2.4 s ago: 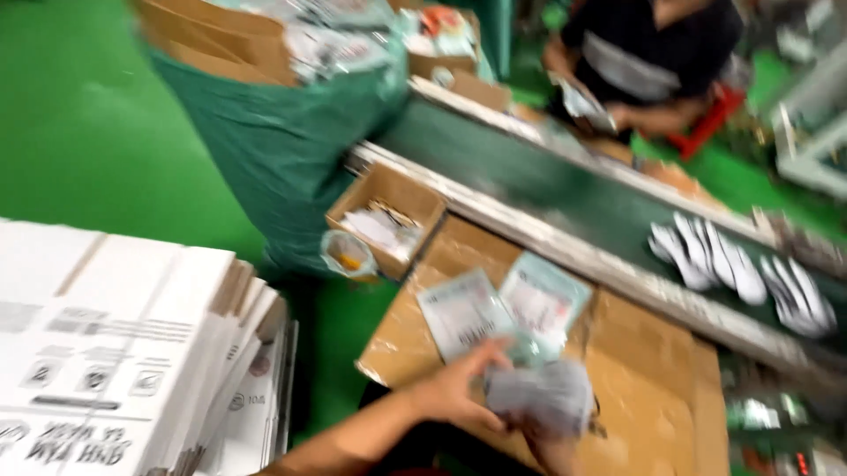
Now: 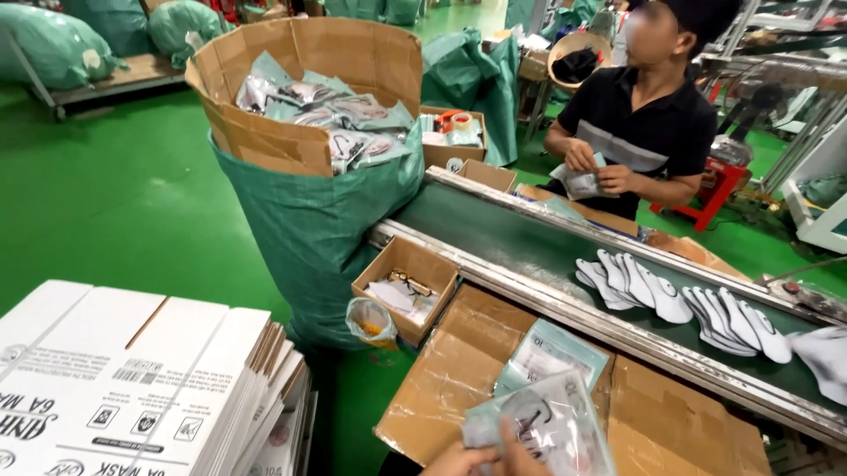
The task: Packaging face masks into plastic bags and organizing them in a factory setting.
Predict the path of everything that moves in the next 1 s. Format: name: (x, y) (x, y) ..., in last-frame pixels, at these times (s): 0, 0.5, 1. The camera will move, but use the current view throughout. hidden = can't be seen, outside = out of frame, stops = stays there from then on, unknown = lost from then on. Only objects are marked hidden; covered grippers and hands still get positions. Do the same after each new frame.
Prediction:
teal and clear plastic mask bag: (543, 428) (538, 470) outside

